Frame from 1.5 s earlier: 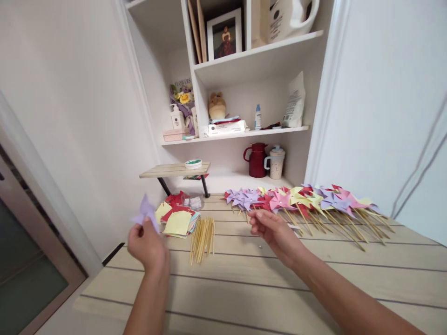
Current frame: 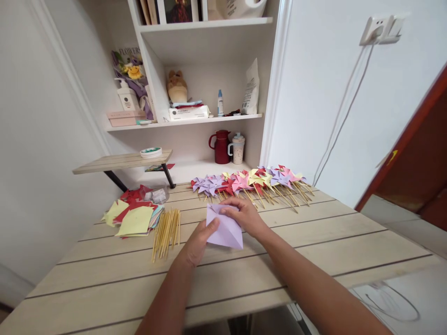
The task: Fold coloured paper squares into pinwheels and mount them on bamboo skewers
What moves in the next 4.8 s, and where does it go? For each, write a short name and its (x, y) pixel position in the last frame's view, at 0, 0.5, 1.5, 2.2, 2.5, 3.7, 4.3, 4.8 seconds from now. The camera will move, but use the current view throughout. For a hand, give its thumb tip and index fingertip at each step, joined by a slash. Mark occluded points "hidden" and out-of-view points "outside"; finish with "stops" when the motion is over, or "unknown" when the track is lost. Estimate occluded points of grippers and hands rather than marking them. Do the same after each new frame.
lilac paper pinwheel square: (224, 229) (226, 238) (201, 210) (202, 214) (204, 212) (213, 226) (216, 211) (214, 214)
left hand: (218, 218)/(226, 218) (227, 227)/(228, 227) (198, 211)/(200, 204) (196, 216)/(206, 217) (209, 219)/(210, 212) (214, 226)/(213, 221) (208, 218)/(207, 216) (210, 220)/(209, 222)
right hand: (221, 210)/(220, 210) (219, 216)/(216, 216) (210, 223)/(208, 226) (207, 224)/(210, 230) (210, 223)/(212, 229) (215, 220)/(215, 221) (217, 213)/(216, 212) (215, 215)/(216, 217)

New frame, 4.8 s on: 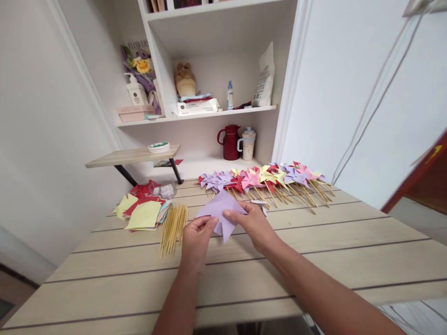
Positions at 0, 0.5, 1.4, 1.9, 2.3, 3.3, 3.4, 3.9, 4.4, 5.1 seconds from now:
lilac paper pinwheel square: (223, 211) (223, 211) (222, 213) (212, 215) (201, 212) (209, 211) (210, 211) (212, 210) (213, 214) (226, 224)
left hand: (218, 218)/(217, 220) (216, 217)/(218, 223) (220, 219)/(221, 217) (211, 215)/(211, 218) (198, 214)/(198, 213) (209, 216)/(209, 220) (210, 216)/(210, 219) (212, 218)/(211, 223) (207, 219)/(209, 222) (219, 225)/(226, 221)
right hand: (224, 212)/(225, 214) (224, 212)/(226, 215) (224, 215)/(224, 215) (224, 211)/(224, 213) (220, 227)/(209, 222) (216, 220)/(220, 224) (217, 219)/(220, 223) (218, 219)/(222, 224) (221, 215)/(224, 198) (228, 218)/(221, 221)

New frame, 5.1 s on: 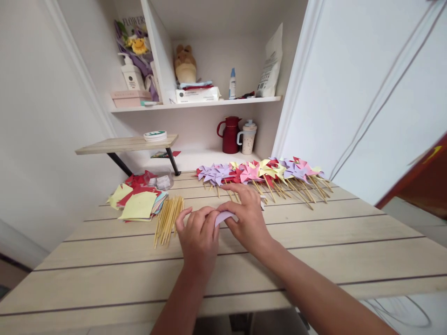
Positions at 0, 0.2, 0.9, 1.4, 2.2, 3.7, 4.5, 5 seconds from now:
lilac paper pinwheel square: (223, 217) (225, 205) (224, 210) (220, 211) (198, 206) (210, 203) (219, 212) (220, 214)
left hand: (216, 217)/(223, 214) (204, 208)/(188, 193) (218, 213)/(216, 216) (218, 212)/(215, 216) (197, 206)/(200, 205) (207, 209)/(206, 212) (211, 214)/(213, 213) (213, 215)/(215, 217)
right hand: (225, 211)/(218, 213) (221, 207)/(223, 206) (219, 214)/(220, 210) (221, 209)/(221, 209) (216, 224)/(207, 208) (216, 212)/(224, 217) (217, 215)/(215, 194) (219, 215)/(220, 215)

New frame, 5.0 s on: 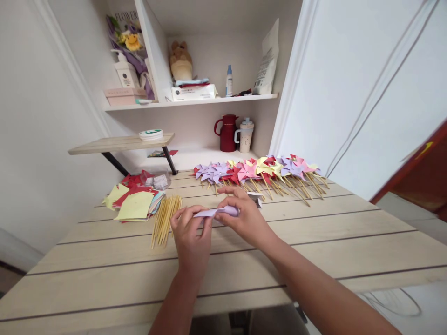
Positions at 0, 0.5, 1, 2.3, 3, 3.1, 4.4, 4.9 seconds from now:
lilac paper pinwheel square: (217, 213) (223, 201) (220, 210) (216, 212) (220, 203) (223, 199) (222, 198) (209, 199)
left hand: (210, 214)/(212, 216) (210, 208)/(214, 205) (220, 211)/(217, 216) (216, 213)/(211, 220) (222, 208)/(215, 204) (221, 203)/(217, 201) (224, 197)/(221, 199) (207, 195)/(204, 197)
right hand: (216, 214)/(217, 214) (222, 202)/(221, 201) (217, 205)/(216, 207) (218, 201)/(220, 213) (222, 197)/(220, 202) (226, 193)/(223, 199) (226, 193)/(228, 201) (228, 192)/(226, 182)

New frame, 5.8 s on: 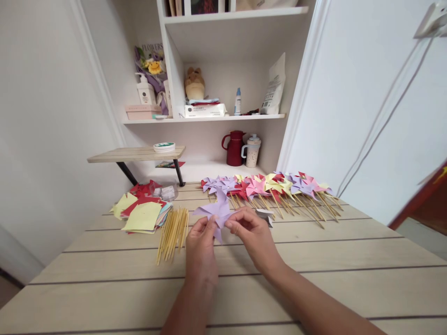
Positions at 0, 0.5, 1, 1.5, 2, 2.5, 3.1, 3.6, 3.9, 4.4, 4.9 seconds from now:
lilac paper pinwheel square: (217, 214) (217, 214) (218, 215) (218, 215) (218, 215) (223, 215) (226, 217) (226, 217) (225, 216) (225, 216) (231, 218)
left hand: (218, 217)/(216, 218) (219, 216)/(214, 218) (220, 218)/(214, 221) (220, 218)/(216, 221) (217, 216)/(217, 220) (222, 218)/(221, 219) (228, 220)/(225, 224) (221, 217)/(221, 218) (220, 216)/(220, 218) (221, 219)/(221, 221) (216, 219)/(210, 204)
right hand: (226, 220)/(229, 227) (228, 222)/(234, 230) (226, 224)/(233, 231) (227, 226)/(233, 232) (230, 218)/(233, 215) (228, 220)/(229, 221) (229, 220)/(237, 227) (231, 218)/(236, 224) (230, 219)/(236, 225) (229, 220)/(237, 226) (237, 218)/(242, 224)

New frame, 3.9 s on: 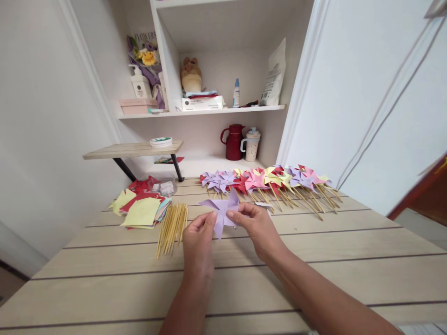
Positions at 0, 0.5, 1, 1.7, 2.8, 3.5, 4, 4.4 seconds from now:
lilac paper pinwheel square: (223, 210) (223, 210) (228, 212) (239, 201) (234, 211) (234, 215) (222, 200) (212, 199)
left hand: (218, 210)/(217, 213) (218, 213)/(218, 215) (214, 213)/(207, 199) (233, 204)/(226, 190) (232, 209)/(233, 208) (233, 213)/(234, 213) (221, 203)/(219, 205) (211, 201)/(208, 201)
right hand: (227, 212)/(234, 218) (226, 214)/(235, 220) (234, 212)/(240, 217) (245, 203)/(250, 205) (238, 210)/(241, 214) (234, 212)/(240, 215) (242, 193)/(238, 187) (246, 189)/(243, 192)

